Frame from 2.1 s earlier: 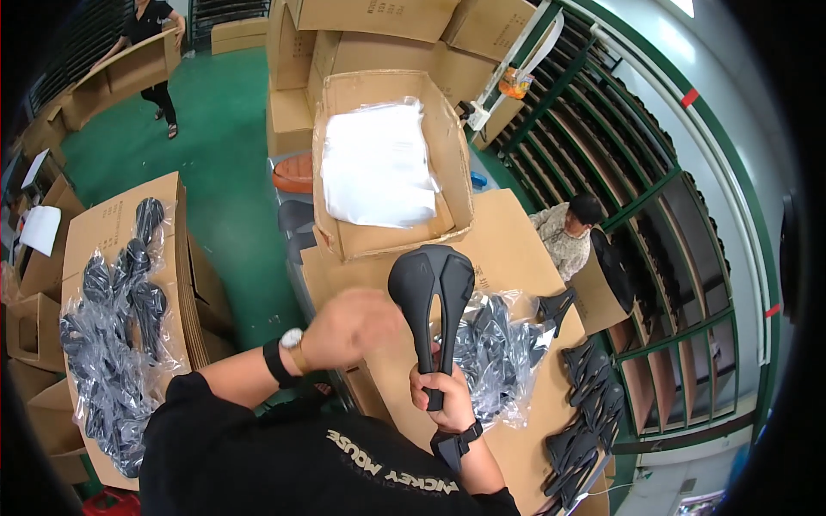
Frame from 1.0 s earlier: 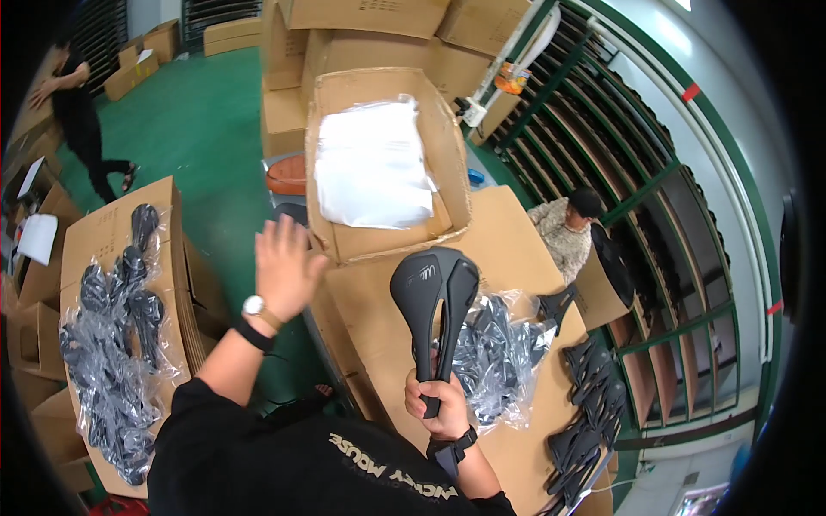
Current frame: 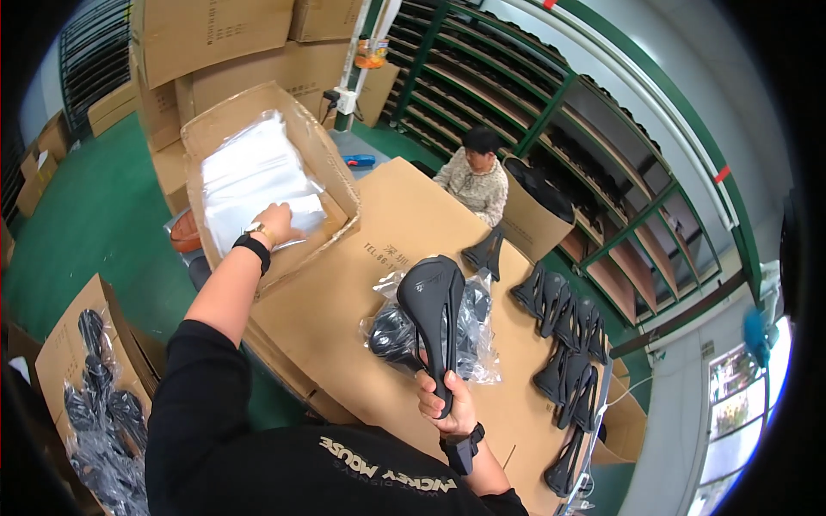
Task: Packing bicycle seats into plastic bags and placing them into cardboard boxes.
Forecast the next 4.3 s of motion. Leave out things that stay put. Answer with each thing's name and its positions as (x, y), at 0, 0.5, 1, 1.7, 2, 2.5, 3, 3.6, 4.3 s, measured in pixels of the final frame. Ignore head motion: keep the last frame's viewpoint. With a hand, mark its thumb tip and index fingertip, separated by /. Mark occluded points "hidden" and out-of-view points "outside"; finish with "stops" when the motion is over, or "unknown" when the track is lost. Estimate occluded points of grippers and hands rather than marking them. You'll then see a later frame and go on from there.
black bicycle seat: (434, 320) (500, 326) (482, 351) (450, 353) (447, 351) (366, 311) (385, 330) (415, 338) (502, 362)
clear plastic bag: hidden hidden (287, 206) (349, 248) (328, 272) (331, 285) (350, 334) (384, 337) (499, 364)
left hand: (300, 234)/(286, 219) (290, 238)/(284, 232) (288, 226)/(280, 218) (398, 296)/(406, 270) (378, 296)/(378, 274) (361, 295)/(369, 298) (366, 266)/(372, 267) (416, 293)/(416, 286) (358, 385)/(358, 373)
right hand: (445, 378)/(426, 361) (495, 372)/(499, 354) (483, 388)/(476, 373) (458, 391)/(446, 374) (453, 390)/(446, 370) (394, 371)/(390, 332) (417, 383)/(415, 347) (432, 385)/(439, 349) (508, 386)/(508, 386)

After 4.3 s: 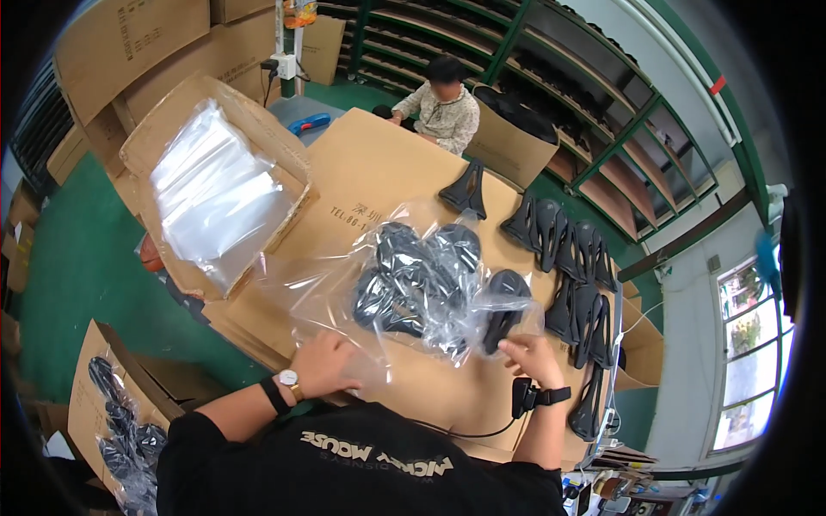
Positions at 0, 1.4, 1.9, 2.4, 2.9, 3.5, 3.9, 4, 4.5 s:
black bicycle seat: (465, 191) (450, 276) (411, 265) (466, 267) (459, 286) (468, 294) (393, 325) (414, 316) (412, 340)
clear plastic bag: (338, 316) (326, 262) (335, 288) (353, 302) (332, 313) (336, 312) (321, 321) (339, 315) (391, 291)
left hand: (353, 363)/(351, 350) (370, 310)/(367, 259) (397, 358)/(399, 334) (350, 308)/(358, 296) (324, 303)/(335, 305) (357, 324)/(355, 319) (405, 354)/(411, 343) (391, 344)/(396, 340) (363, 294)/(377, 292)
right hand: (513, 335)/(514, 334) (496, 281)/(475, 284) (445, 343)/(444, 292) (451, 331)/(474, 301) (454, 338)/(468, 322) (472, 336)/(458, 325) (427, 370)/(408, 341) (433, 373)/(418, 339) (441, 389)/(430, 345)

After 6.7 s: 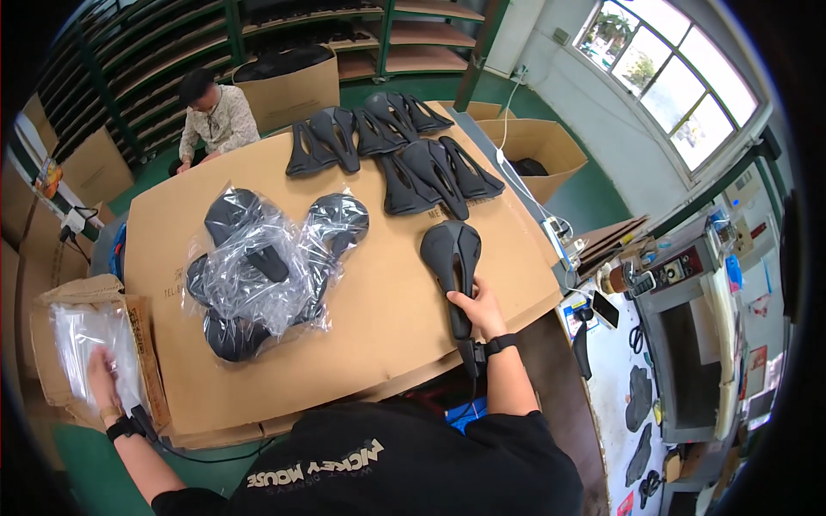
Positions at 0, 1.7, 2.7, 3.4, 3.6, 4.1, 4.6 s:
black bicycle seat: (453, 268) (176, 303) stops
black bicycle seat: (472, 172) (472, 172) (487, 177) (327, 300) (302, 299) (278, 295) (302, 275)
clear plastic bag: (101, 355) (192, 299) (182, 310) stops
left hand: (97, 350)/(104, 353) (211, 360)/(202, 342) (187, 340)/(167, 334) (320, 370)/(308, 326) (310, 366)/(290, 325) (277, 343)/(273, 325) (141, 366)/(137, 369)
right hand: (446, 293)/(470, 272) (182, 307)/(186, 276) (492, 205)/(484, 204) (356, 262)/(345, 253) (323, 280)/(318, 243) (311, 344)/(291, 324) (343, 307)/(325, 300)

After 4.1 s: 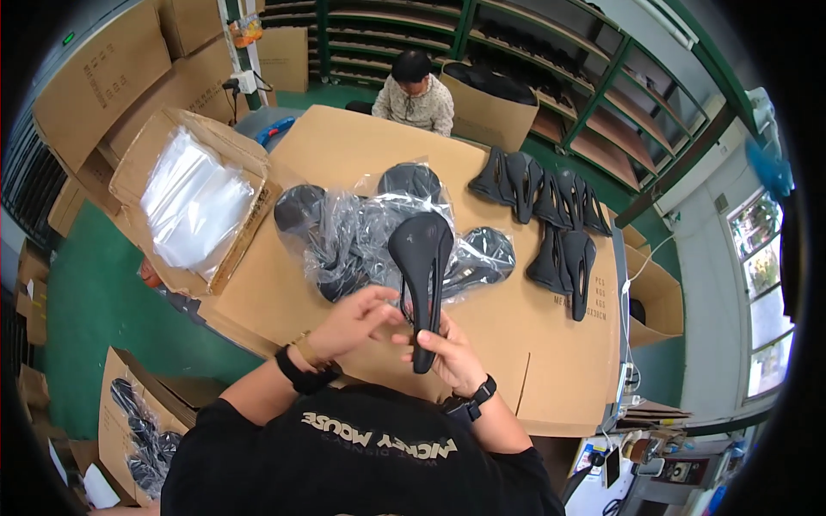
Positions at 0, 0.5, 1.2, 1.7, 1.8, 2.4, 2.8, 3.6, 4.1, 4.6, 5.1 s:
black bicycle seat: (422, 277) (444, 274) (477, 282) (455, 283) (467, 288) (412, 243) (419, 283) (355, 189) (355, 189) hidden hidden
clear plastic bag: hidden (208, 207) (227, 211) (218, 220) (230, 218) (285, 242) (368, 256) (362, 207) (361, 201) hidden hidden
bunch of bagged bicycle seats: (357, 252) (357, 252) (357, 252) (357, 252) (357, 252) (357, 252) (357, 252) (357, 252) (357, 252) (393, 241) (385, 244)
left hand: (390, 312)/(395, 296) (229, 230)/(222, 229) (225, 219)/(219, 223) (218, 230)/(216, 236) (230, 226)/(226, 223) (361, 261)/(368, 264) (320, 223)/(328, 235) (329, 252)/(326, 226) (334, 234)/(337, 224) (368, 274)/(372, 267) (397, 307)/(402, 294)
right hand: (421, 334)/(412, 306) (458, 324)/(444, 308) (476, 336)/(469, 312) (463, 348)/(456, 310) (473, 349)/(466, 318) (434, 328)/(416, 282) (460, 365)/(434, 323) (464, 238)/(464, 223) (413, 293)/(392, 254) (492, 224)/(486, 213) (431, 308)/(432, 281)

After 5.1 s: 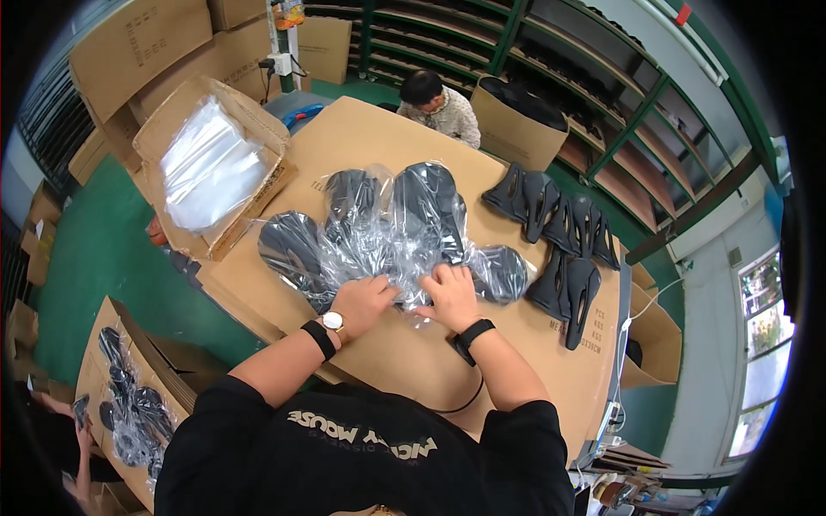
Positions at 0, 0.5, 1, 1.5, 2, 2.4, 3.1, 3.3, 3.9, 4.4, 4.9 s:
black bicycle seat: (494, 273) (440, 330) hidden hidden hidden hidden hidden hidden hidden hidden hidden
black bicycle seat: (294, 253) (273, 304) hidden hidden hidden hidden hidden hidden hidden hidden hidden
clear plastic bag: (492, 273) (442, 324) hidden hidden hidden hidden hidden hidden hidden hidden hidden
clear plastic bag: (299, 259) (265, 308) hidden hidden hidden hidden hidden hidden hidden hidden hidden
bunch of bagged bicycle seats: (387, 239) (371, 261) (399, 184) (208, 220) (87, 442) (121, 460) (119, 446) (119, 446) hidden hidden hidden
left hand: (389, 303)/(396, 292) (372, 230)/(367, 231) (391, 79)/(385, 104) (120, 153)/(138, 168) (59, 406)/(62, 410) (130, 451)/(132, 453) (97, 372)/(84, 353) (128, 340)/(132, 327) (266, 308)/(266, 305) (423, 201)/(436, 172) (530, 213)/(528, 190)
right hand: (424, 311)/(428, 284) (415, 233)/(414, 228) (444, 77)/(456, 82) (206, 49)/(209, 53) (51, 395)/(49, 389) (127, 441)/(119, 440) (92, 360)/(100, 368) (133, 343)/(134, 363) (716, 272)/(721, 269) (634, 254)/(646, 249) (580, 236)/(597, 233)

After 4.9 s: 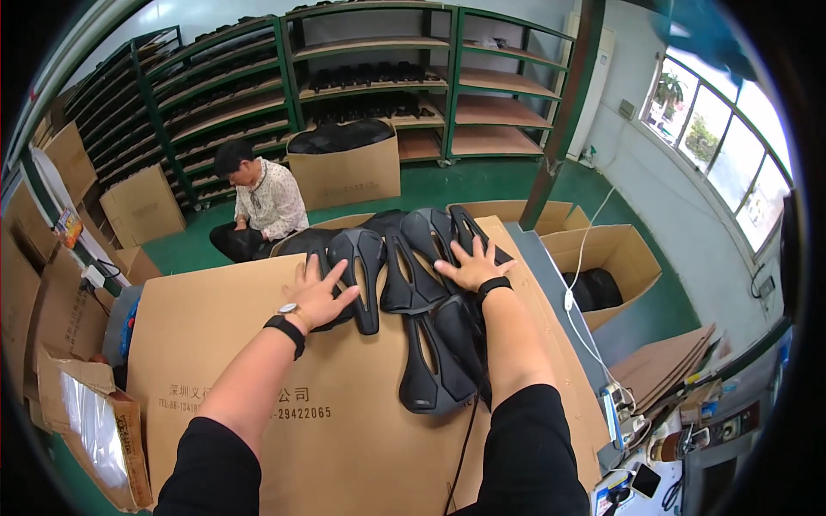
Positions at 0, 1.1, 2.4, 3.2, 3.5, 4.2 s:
black bicycle seat: (323, 294) (210, 441) (194, 482) stops
black bicycle seat: (360, 271) (246, 435) (229, 445) stops
black bicycle seat: (407, 277) (298, 442) (287, 449) stops
black bicycle seat: (431, 237) (314, 390) (295, 406) stops
black bicycle seat: (475, 239) (366, 372) (366, 391) stops
black bicycle seat: (430, 372) (366, 511) outside stops
black bicycle seat: (465, 335) (466, 427) (452, 462) (448, 459) (449, 455) (442, 459)
left hand: (357, 294)/(343, 264) (275, 496)/(256, 451) (136, 438)/(136, 443) (123, 433)/(119, 424) (220, 465)/(221, 461) (219, 461)/(217, 458)
right hand: (438, 266)/(461, 240) (359, 466)/(348, 415) (485, 486)/(490, 460) (456, 507)/(477, 487) (458, 501)/(478, 481) (447, 503)/(468, 485)

